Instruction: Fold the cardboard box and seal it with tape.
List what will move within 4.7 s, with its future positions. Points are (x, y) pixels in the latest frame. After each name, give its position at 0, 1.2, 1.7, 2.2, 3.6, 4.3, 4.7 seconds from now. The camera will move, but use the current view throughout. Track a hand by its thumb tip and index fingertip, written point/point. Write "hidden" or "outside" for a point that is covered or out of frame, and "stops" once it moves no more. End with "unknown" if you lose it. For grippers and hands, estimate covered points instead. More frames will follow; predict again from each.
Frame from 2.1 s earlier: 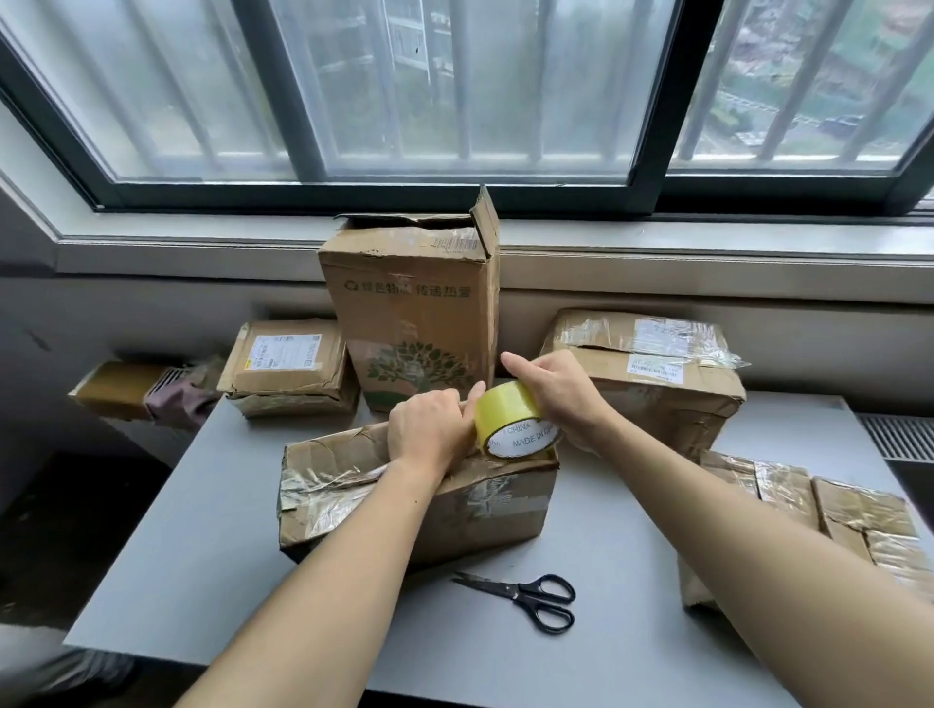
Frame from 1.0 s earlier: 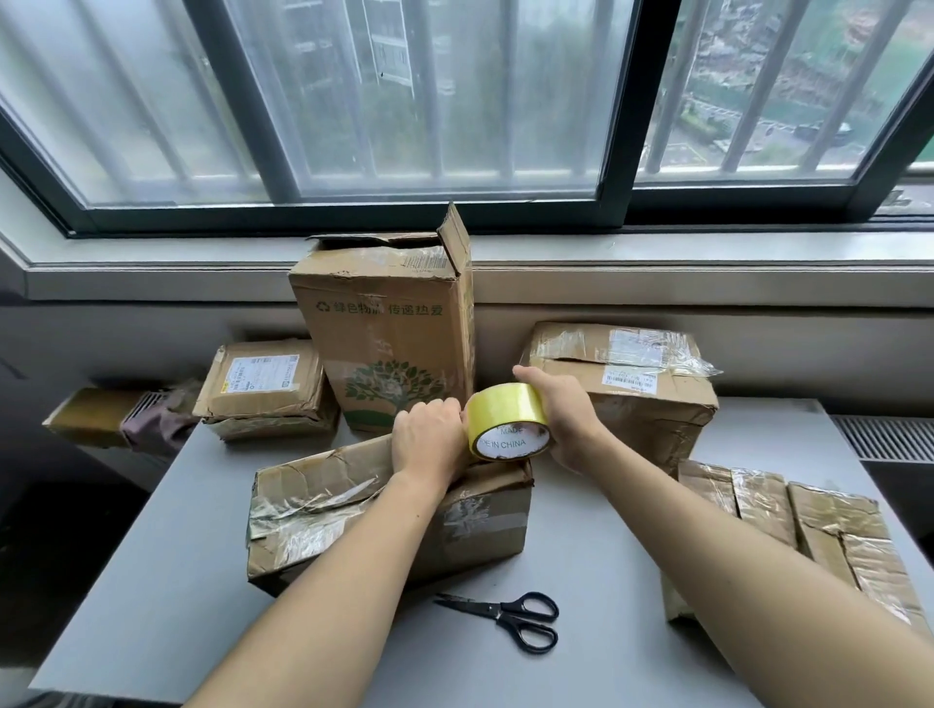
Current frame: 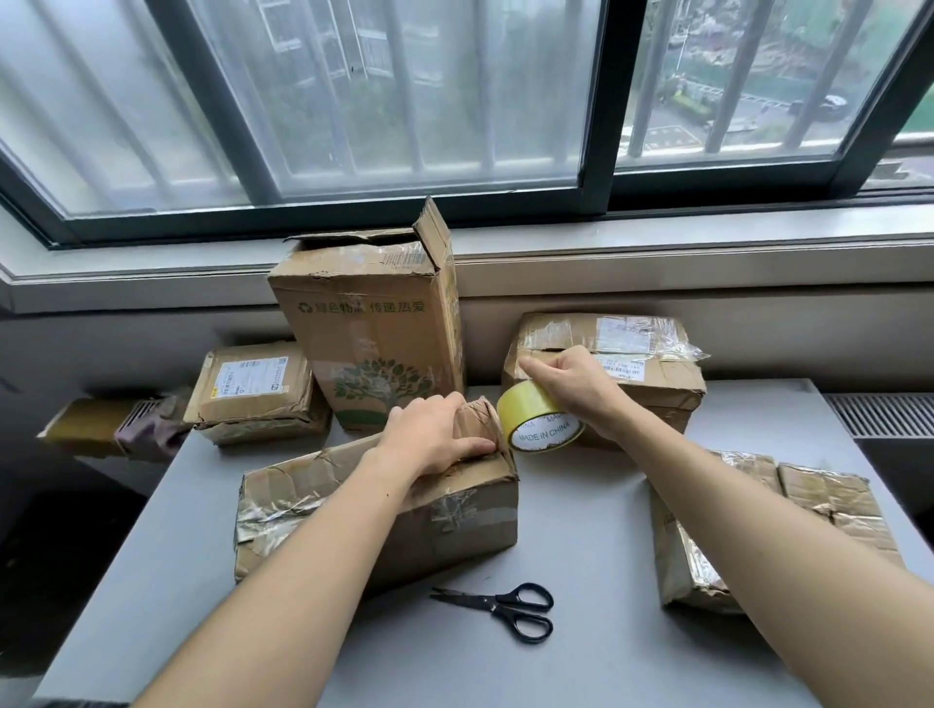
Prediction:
plain brown taped cardboard box: (382, 504) (444, 496) (428, 486) (393, 491) (418, 463) (431, 461) (487, 461)
yellow tape roll: (539, 416) (553, 402) (396, 382) (356, 392) (562, 397) (551, 404) (500, 347)
left hand: (492, 439)/(461, 413) (499, 458)/(495, 375) (377, 475)/(354, 361) (384, 449)/(366, 373) (388, 350)/(382, 383) (521, 450)/(535, 356) (439, 451)/(437, 345)
right hand: (519, 361)/(553, 385) (540, 344)/(558, 379) (373, 318)/(401, 360) (319, 327)/(375, 363) (522, 353)/(560, 371) (532, 362)/(560, 402) (491, 280)/(500, 321)

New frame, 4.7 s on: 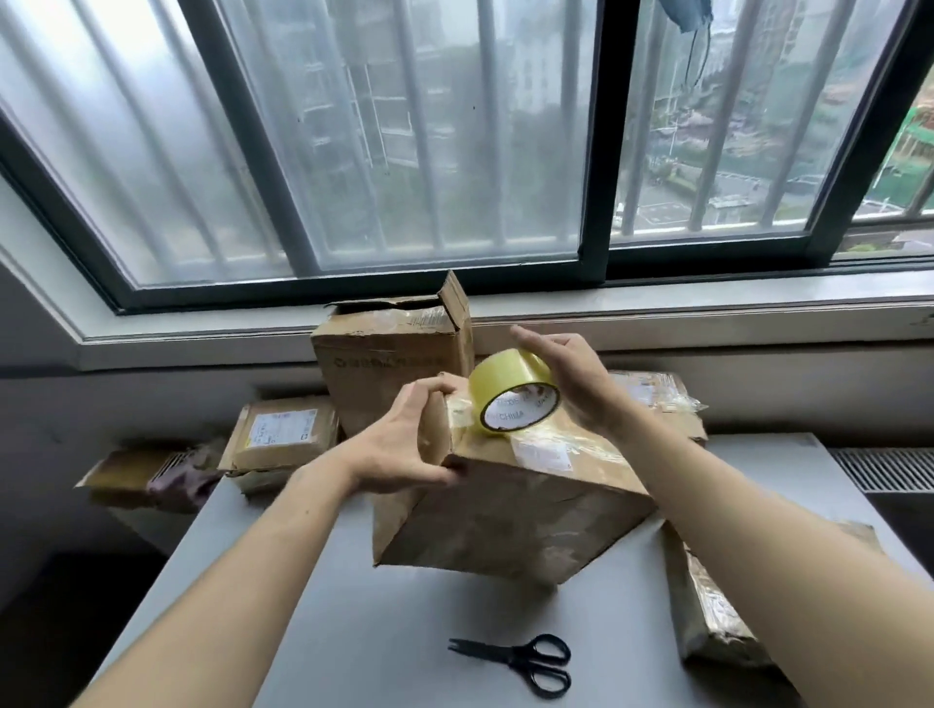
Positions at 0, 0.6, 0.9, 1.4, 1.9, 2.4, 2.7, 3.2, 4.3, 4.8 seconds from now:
plain brown taped cardboard box: (504, 493) (476, 518) (482, 513) (480, 513) (487, 511) (491, 511) (486, 506) (486, 501) (479, 503) (510, 481)
yellow tape roll: (514, 391) (402, 459) (405, 456) (479, 455) (471, 451) (549, 451) (548, 448) (613, 446) (615, 476) (559, 370)
left hand: (461, 483)/(459, 390) (370, 428)/(387, 434) (383, 437)/(390, 456) (386, 429)/(384, 448) (448, 425)/(432, 451) (445, 417)/(433, 451) (512, 410)/(507, 440) (507, 419)/(496, 449) (594, 521)/(596, 443) (513, 458)/(510, 360)
right hand: (506, 335)/(514, 369) (391, 402)/(405, 437) (393, 407)/(411, 446) (448, 415)/(486, 436) (469, 405)/(495, 441) (514, 406)/(553, 431) (547, 397)/(561, 438) (589, 398)/(624, 419) (606, 435)/(626, 475) (563, 314)/(556, 332)

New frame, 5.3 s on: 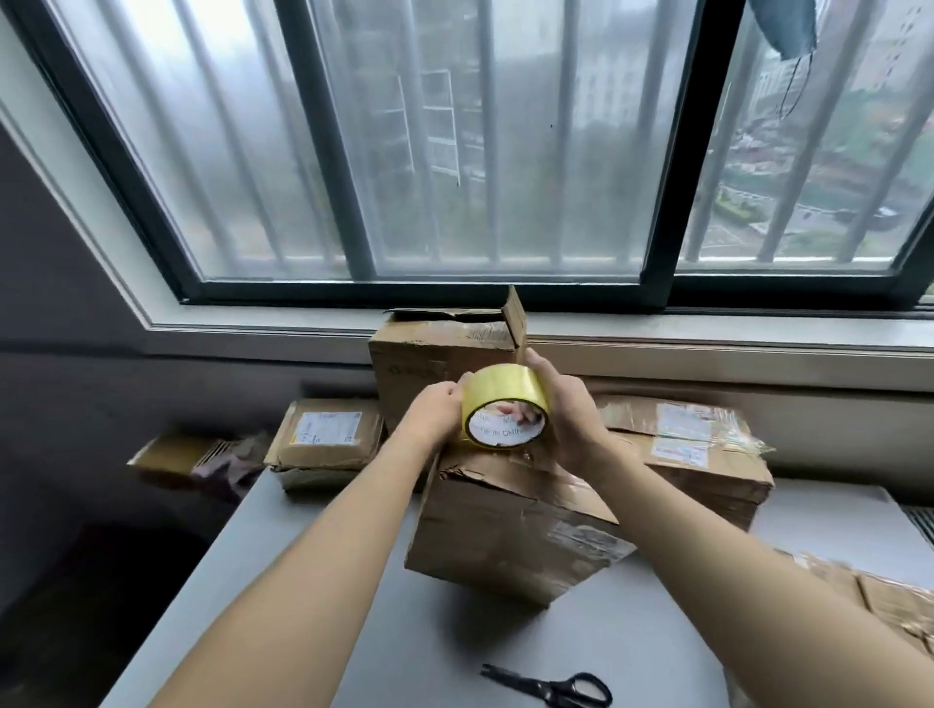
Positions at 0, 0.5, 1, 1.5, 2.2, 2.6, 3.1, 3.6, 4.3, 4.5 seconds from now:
plain brown taped cardboard box: (514, 518) (526, 513) (532, 514) (529, 513) (526, 509) (527, 503) (537, 510) (525, 535) (527, 523) (522, 519)
yellow tape roll: (504, 407) (526, 434) (573, 435) (665, 445) (651, 504) (655, 496) stops
black-handled scissors: (550, 691) (550, 691) (550, 691) (550, 691) (550, 691) (550, 691) (550, 691) (550, 692) outside outside
left hand: (467, 381)/(472, 414) (448, 405)/(454, 413) (505, 384)/(497, 412) (504, 407)/(506, 406) (529, 404)/(520, 412) (633, 412)/(605, 440) (633, 397)/(598, 419) (632, 483)/(629, 477) (638, 520)/(634, 453) (625, 532)/(635, 447)
right hand: (519, 354)/(505, 390) (507, 376)/(539, 407) (536, 380)/(578, 414) (619, 384)/(671, 419) (645, 447)/(634, 458) (655, 445)/(657, 469) (682, 552)/(687, 566) (597, 682)/(590, 657) outside outside

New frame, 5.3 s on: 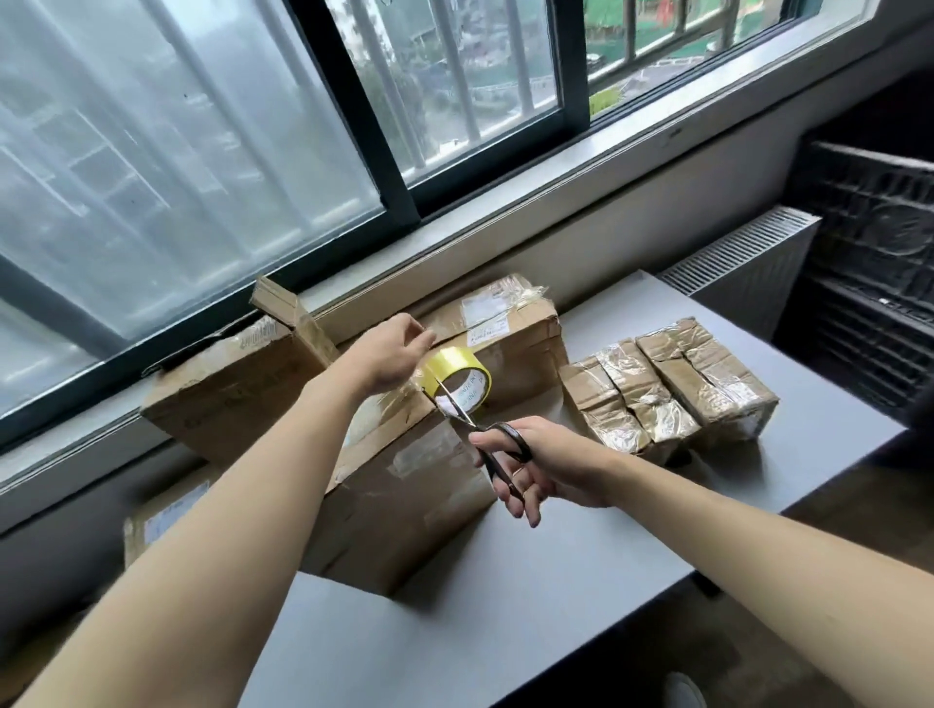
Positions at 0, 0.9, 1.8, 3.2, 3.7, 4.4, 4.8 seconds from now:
plain brown taped cardboard box: (394, 482) (394, 482) (394, 482) (394, 482) (394, 482) (394, 482) (386, 450)
yellow tape roll: (455, 381) (458, 347) (458, 347) (564, 351) (607, 380) stops
black-handled scissors: (482, 438) (464, 417) (451, 398) (616, 387) (629, 391) (651, 397) hidden
left hand: (435, 328)/(423, 344) (443, 323)/(451, 329) (444, 322)/(451, 329) (553, 364)/(562, 355) (604, 396)/(614, 393) (490, 326)/(488, 338) (319, 422)/(272, 434)
right hand: (466, 440)/(475, 462) (437, 414)/(464, 432) (427, 402)/(453, 418) (642, 398)/(627, 401) (631, 382)/(641, 398) (521, 360)/(527, 376) (402, 358)/(406, 366)

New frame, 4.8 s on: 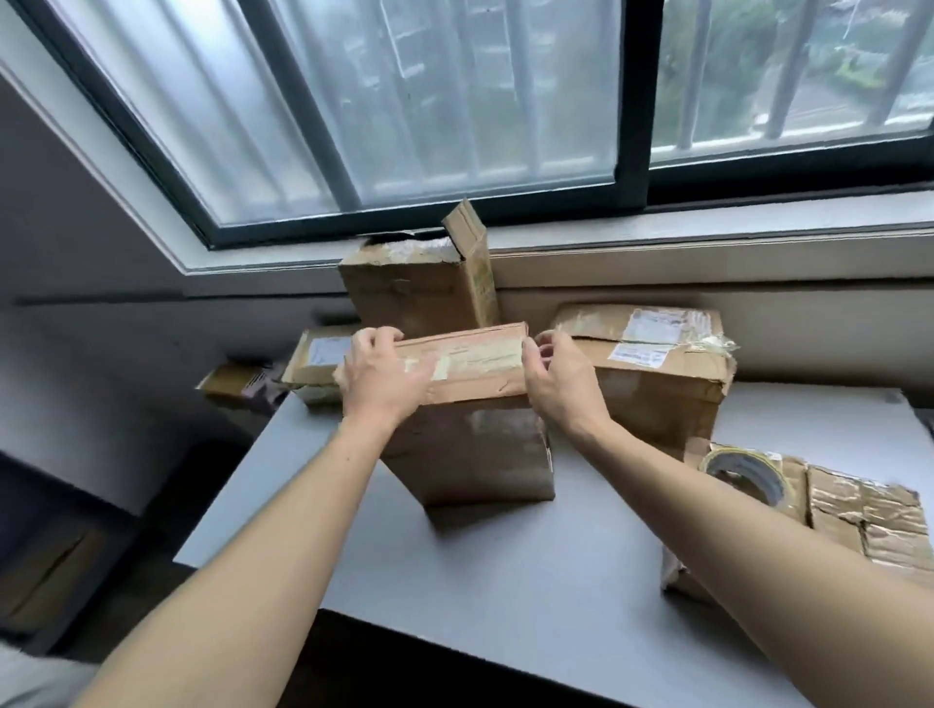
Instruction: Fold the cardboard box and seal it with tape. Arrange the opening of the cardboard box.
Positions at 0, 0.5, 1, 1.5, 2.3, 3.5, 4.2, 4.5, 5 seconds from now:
plain brown taped cardboard box: (460, 409) (441, 411) (445, 415) (435, 420) (340, 416) (322, 430) (304, 397) (296, 394) (296, 394)
tall cardboard box with green tree print: (423, 285) (423, 285) (423, 285) (423, 285) (423, 285) (423, 285) (423, 285) (423, 285) (420, 309)
left hand: (433, 349)/(400, 337) (421, 357)/(372, 378) (363, 361)/(356, 381) (375, 368)/(355, 389) (269, 369)/(271, 385) (250, 394)/(227, 397) (259, 344)/(251, 333) (322, 296)/(326, 299) (422, 288)/(425, 250)
right hand: (527, 338)/(528, 346) (454, 345)/(509, 364) (522, 335)/(528, 365) (488, 340)/(505, 371) (338, 401)/(342, 391) (339, 380)/(365, 362) (320, 347)/(344, 330) (358, 291)/(362, 297) (429, 246)/(454, 217)

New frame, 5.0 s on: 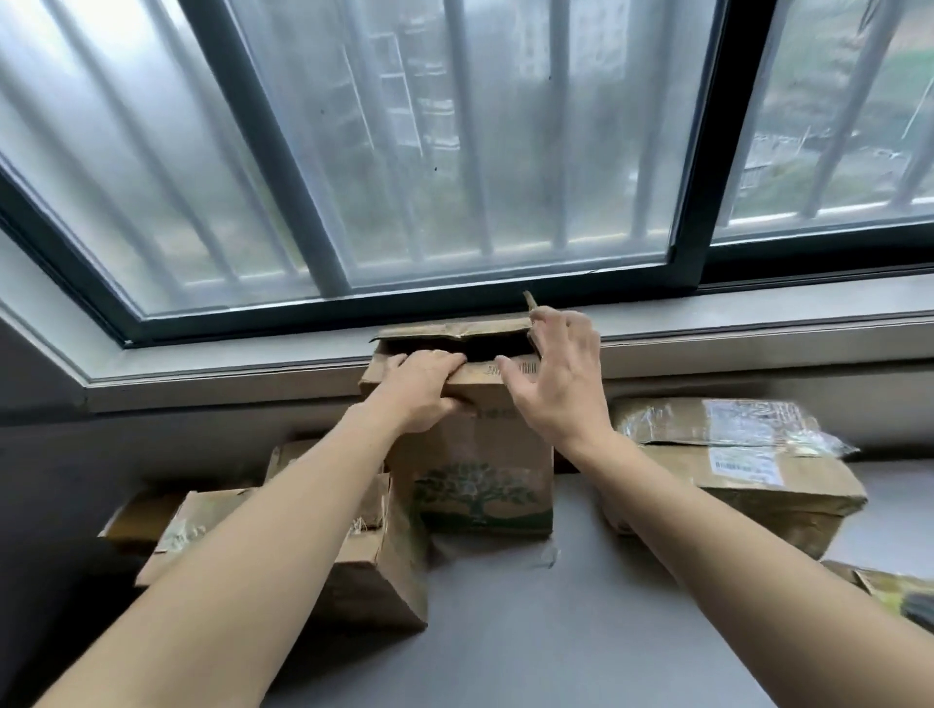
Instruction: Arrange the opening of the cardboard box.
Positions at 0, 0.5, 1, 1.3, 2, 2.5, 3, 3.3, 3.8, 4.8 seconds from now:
tall cardboard box with green tree print: (470, 431) (508, 464) (530, 554) (541, 621) (560, 644) (566, 662) (562, 661) (562, 662) (559, 645) (563, 649)
left hand: (473, 405)/(464, 351) (496, 438)/(499, 381) (494, 540)/(527, 472) (507, 609)/(542, 531) (605, 556)/(545, 507) (494, 479)/(484, 491) (517, 501)/(507, 525) (521, 522)/(500, 498) (532, 529)/(499, 466) (573, 431)/(559, 443)
right hand: (501, 360)/(529, 320) (504, 429)/(524, 333) (558, 422)/(565, 453) (589, 482)/(590, 499) (639, 462)/(636, 455) (613, 484)/(634, 455) (559, 684)/(562, 530) (620, 533)/(645, 454) (610, 543)/(600, 531) (630, 526)/(628, 525)

